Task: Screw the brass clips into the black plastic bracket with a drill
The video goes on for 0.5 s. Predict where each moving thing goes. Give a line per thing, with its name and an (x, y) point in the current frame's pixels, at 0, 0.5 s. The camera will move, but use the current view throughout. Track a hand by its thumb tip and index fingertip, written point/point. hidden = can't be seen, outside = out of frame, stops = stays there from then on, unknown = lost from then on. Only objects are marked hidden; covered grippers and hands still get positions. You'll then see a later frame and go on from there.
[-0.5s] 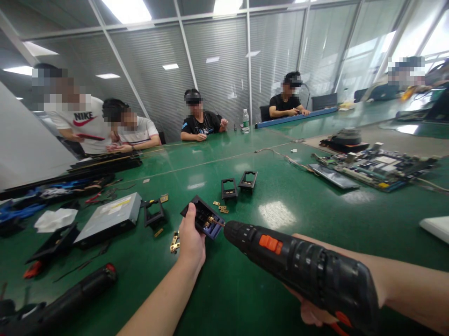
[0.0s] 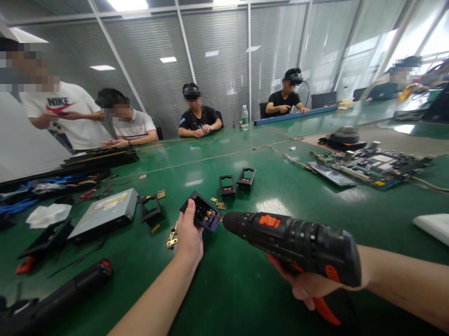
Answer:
right hand: (305, 303)/(281, 276) (304, 320)/(253, 255)

